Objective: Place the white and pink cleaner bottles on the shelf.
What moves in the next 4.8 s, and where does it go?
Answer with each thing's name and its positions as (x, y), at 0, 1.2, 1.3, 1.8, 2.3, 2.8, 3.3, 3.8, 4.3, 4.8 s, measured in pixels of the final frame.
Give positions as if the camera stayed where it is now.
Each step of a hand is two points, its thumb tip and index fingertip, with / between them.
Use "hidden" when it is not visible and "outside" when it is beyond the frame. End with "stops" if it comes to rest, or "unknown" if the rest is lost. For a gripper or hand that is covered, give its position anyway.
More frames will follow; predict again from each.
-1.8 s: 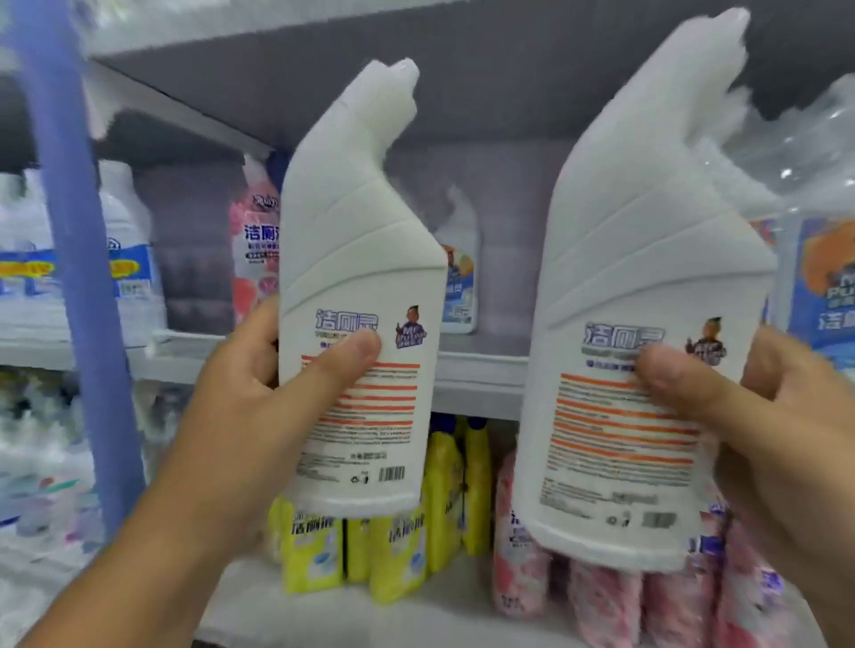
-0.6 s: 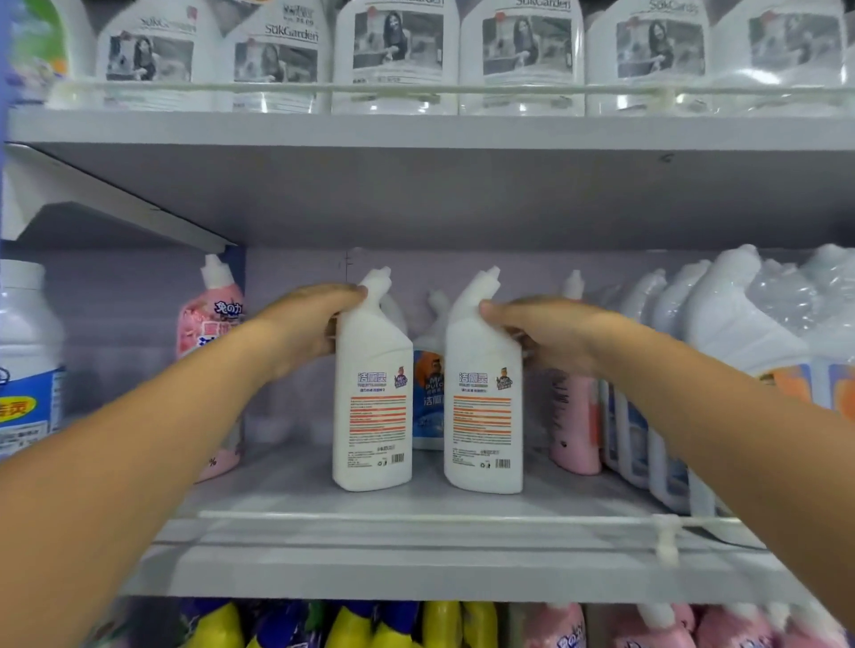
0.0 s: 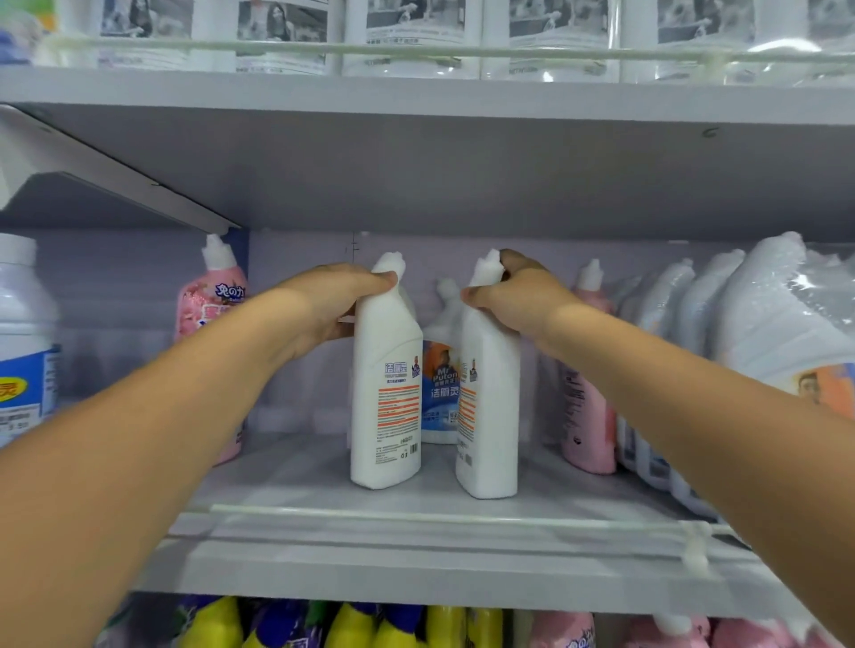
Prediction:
white angled-neck cleaner bottle: (386, 381) (390, 371) (391, 371) (379, 370) (379, 368) (377, 368) (377, 366) (389, 364) stops
white angled-neck cleaner bottle: (488, 385) (459, 372) (458, 372) (453, 369) stops
white angled-neck cleaner bottle: hidden hidden hidden hidden hidden hidden hidden hidden outside (833, 644)
left hand: (395, 275)/(391, 285) (401, 367)/(390, 325) (402, 364)/(388, 328) (381, 369)/(372, 327) (376, 375)/(361, 363) (375, 374)/(360, 362) (377, 372)/(357, 364) (567, 466)/(498, 394) outside outside
right hand: (460, 283)/(481, 261) (446, 292)/(467, 290) (440, 316)/(465, 307) (449, 360)/(459, 341) (442, 364)/(453, 346) (444, 365)/(453, 351) (441, 366)/(452, 361) (640, 400)/(607, 374) outside (828, 635)/(832, 602)

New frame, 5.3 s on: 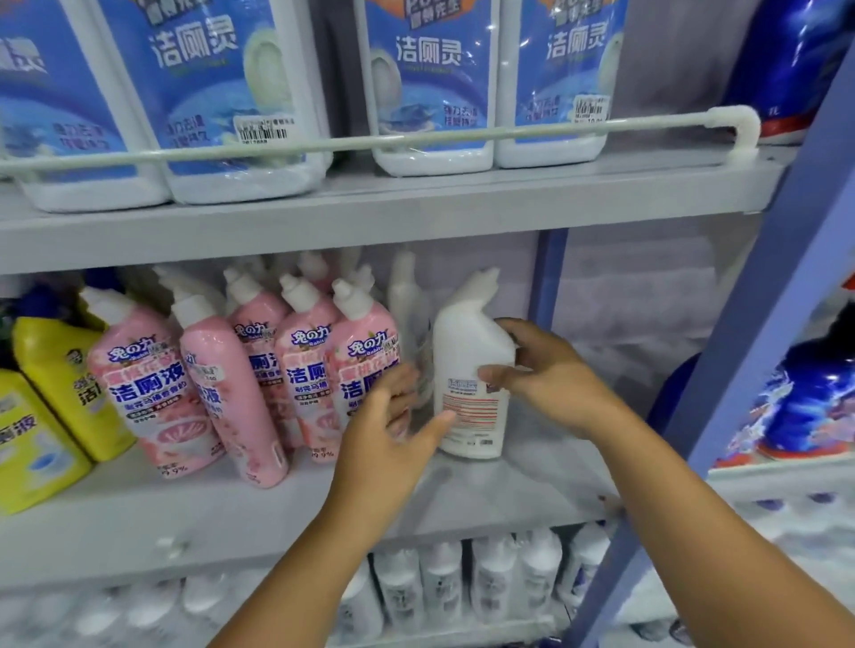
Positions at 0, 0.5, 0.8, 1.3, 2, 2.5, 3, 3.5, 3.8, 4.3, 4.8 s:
white angled-neck cleaner bottle: (472, 371) (376, 437) (337, 439) (332, 439) (300, 469) hidden hidden outside outside outside outside
white angled-neck cleaner bottle: (409, 321) (409, 321) (411, 337) (467, 386) (416, 438) outside hidden outside outside outside outside
left hand: (452, 417)/(419, 367) (388, 457)/(360, 411) (352, 458)/(324, 412) (346, 457)/(323, 417) (318, 500)/(289, 452) unknown
right hand: (480, 370)/(480, 336) (425, 329)/(434, 308) (383, 317)/(395, 296) (429, 335)/(453, 342) (408, 463)/(412, 426) outside unknown

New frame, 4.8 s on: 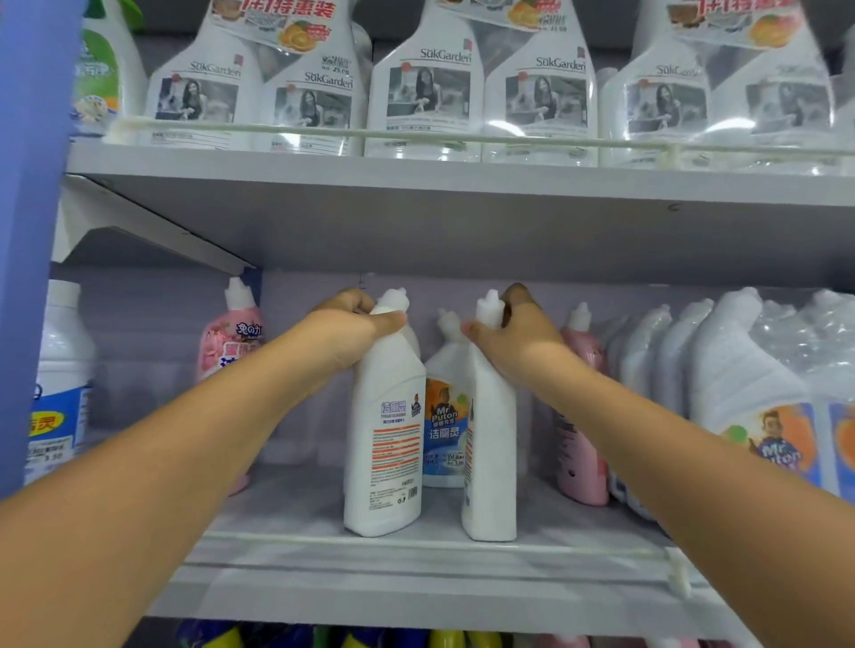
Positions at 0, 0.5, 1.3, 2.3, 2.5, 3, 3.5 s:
white angled-neck cleaner bottle: (489, 425) (474, 422) (460, 415) (454, 408) (454, 409) (454, 408) (453, 418)
pink cleaner bottle: (231, 354) (231, 354) (231, 354) (231, 354) (231, 354) (231, 354) (223, 392)
left hand: (406, 313)/(386, 321) (406, 309)/(405, 329) (408, 397)/(387, 353) (390, 401)/(377, 345) (389, 407)/(379, 351) (381, 410)/(362, 392) (285, 332)/(236, 299)
right hand: (462, 315)/(494, 310) (467, 328)/(469, 317) (453, 379)/(465, 358) (448, 418)/(459, 388) (450, 425)/(455, 402) (453, 431)/(453, 416) (546, 340)/(581, 316)

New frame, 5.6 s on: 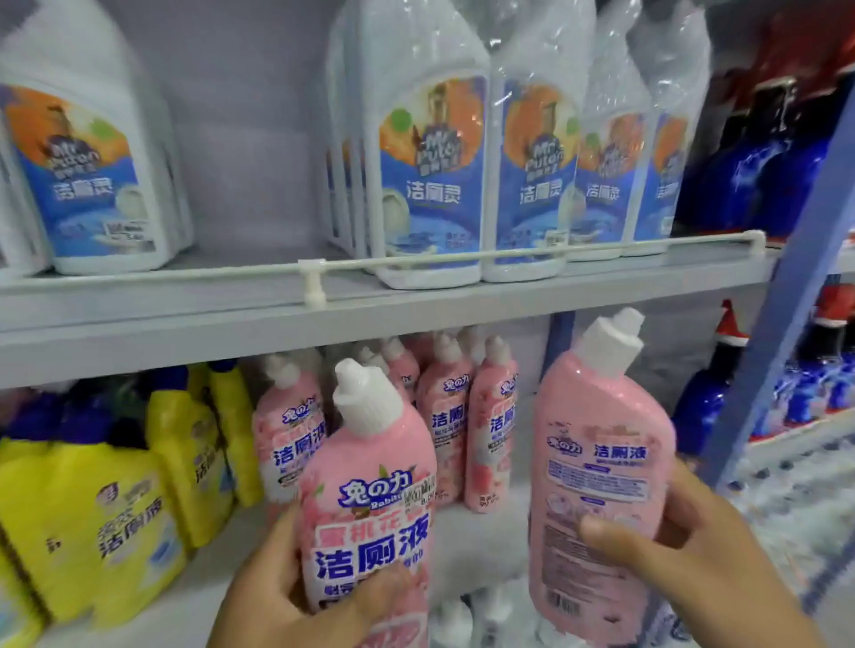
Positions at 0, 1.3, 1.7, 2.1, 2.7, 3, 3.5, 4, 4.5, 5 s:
pink cleaner bottle: (367, 528) (450, 476) (461, 462) (536, 421) (558, 392) (558, 385) stops
pink cleaner bottle: (598, 488) (525, 358) (519, 348) stops
pink cleaner bottle: hidden (497, 420) (496, 420) (607, 378) (615, 371) (614, 383) stops
pink cleaner bottle: (361, 374) (361, 374) (361, 374) (361, 374) (361, 374) (361, 374) (361, 374) (387, 440) (428, 438) (428, 438)
pink cleaner bottle: (290, 434) (290, 434) (290, 434) (290, 434) (290, 434) (290, 434) (290, 434) (290, 434) (290, 434) (237, 457)
white angled-neck cleaner bottle: hidden hidden hidden (591, 366) (591, 366) (591, 366) (500, 392) (548, 417) (500, 444) (490, 446)
left hand: (401, 555)/(328, 449) (468, 480)/(429, 454) (483, 492)/(453, 462) (553, 463)/(531, 437) (564, 430)/(543, 406) (494, 436)/(480, 417) (409, 429)/(373, 410) (422, 463)/(361, 411) (401, 438)/(363, 419) (260, 443)/(223, 438)
right hand: (582, 522)/(590, 460) (526, 383)/(537, 370) (494, 449)/(496, 413) (597, 401)/(605, 376) (607, 391)/(623, 375) (613, 420)/(621, 401) (467, 395)/(465, 369) (536, 434)/(552, 404) (499, 471)/(512, 436) (489, 482)/(496, 445)

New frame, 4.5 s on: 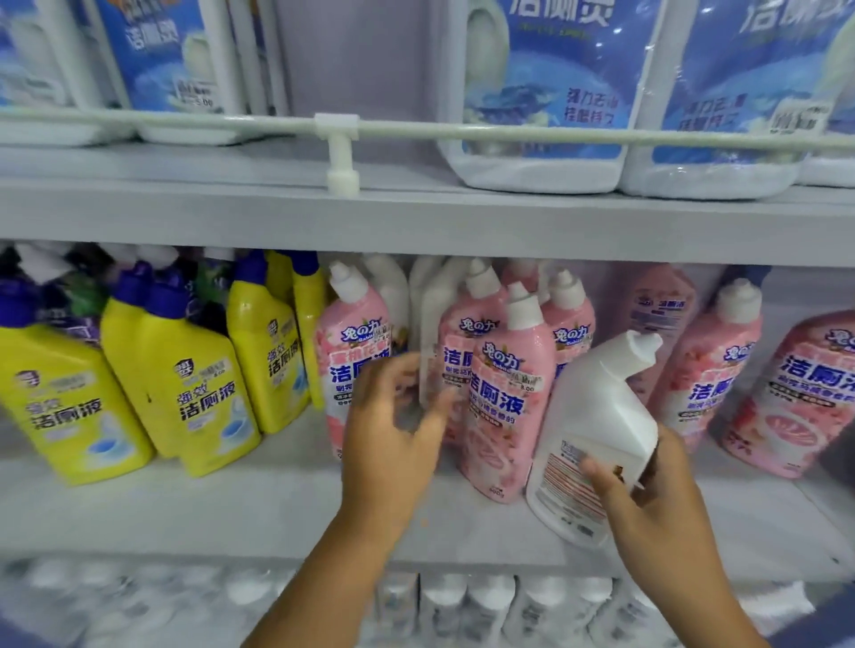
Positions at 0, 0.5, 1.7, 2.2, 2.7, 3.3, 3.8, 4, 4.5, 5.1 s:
pink cleaner bottle: (354, 354) (302, 363) (284, 348) stops
white angled-neck cleaner bottle: (592, 441) (578, 434) (595, 473) (423, 492) hidden hidden outside outside outside outside
white angled-neck cleaner bottle: (389, 301) (389, 301) (380, 412) (245, 453) hidden hidden outside outside outside outside
left hand: (464, 392)/(426, 358) (326, 355)/(292, 341) (395, 437)/(373, 396) (316, 489)/(278, 433) outside unknown
right hand: (584, 464)/(615, 429) (569, 469)/(589, 430) (582, 510)/(608, 456) (469, 551)/(486, 458) outside/(282, 484) unknown

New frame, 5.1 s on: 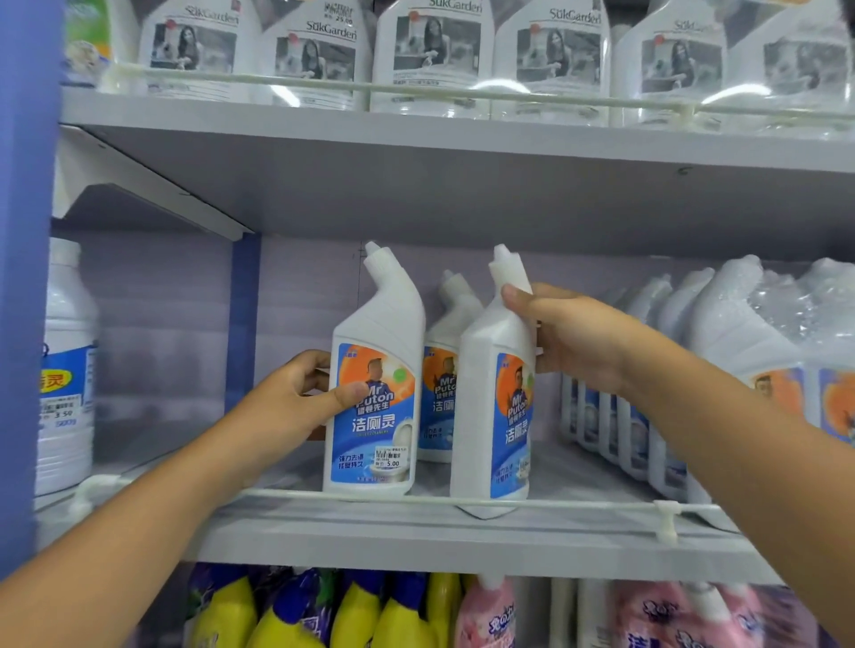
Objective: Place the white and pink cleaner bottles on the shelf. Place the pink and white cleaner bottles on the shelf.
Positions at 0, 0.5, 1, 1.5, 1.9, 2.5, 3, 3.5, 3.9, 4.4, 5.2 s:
pink cleaner bottle: (708, 621) (708, 621) (708, 621) (708, 621) (708, 621) (708, 621) (708, 621) (708, 621) (708, 621) outside outside
pink cleaner bottle: outside outside outside outside outside outside outside outside outside outside (787, 645)
white angled-neck cleaner bottle: (494, 394) (465, 384) stops
left hand: (365, 385)/(353, 370) (372, 403)/(355, 380) (374, 404)/(359, 381) (367, 402)/(354, 386) (368, 401)/(357, 388) (369, 402)/(358, 390) (383, 373)/(348, 354) outside outside outside/(661, 626) outside/(530, 630)
right hand: (502, 286)/(489, 300) (455, 378)/(466, 364) (458, 384)/(458, 373) (463, 403)/(466, 387) (463, 398)/(466, 387) (464, 412)/(464, 403) (580, 405)/(581, 395) outside outside outside/(746, 620) (769, 645)/(773, 619)

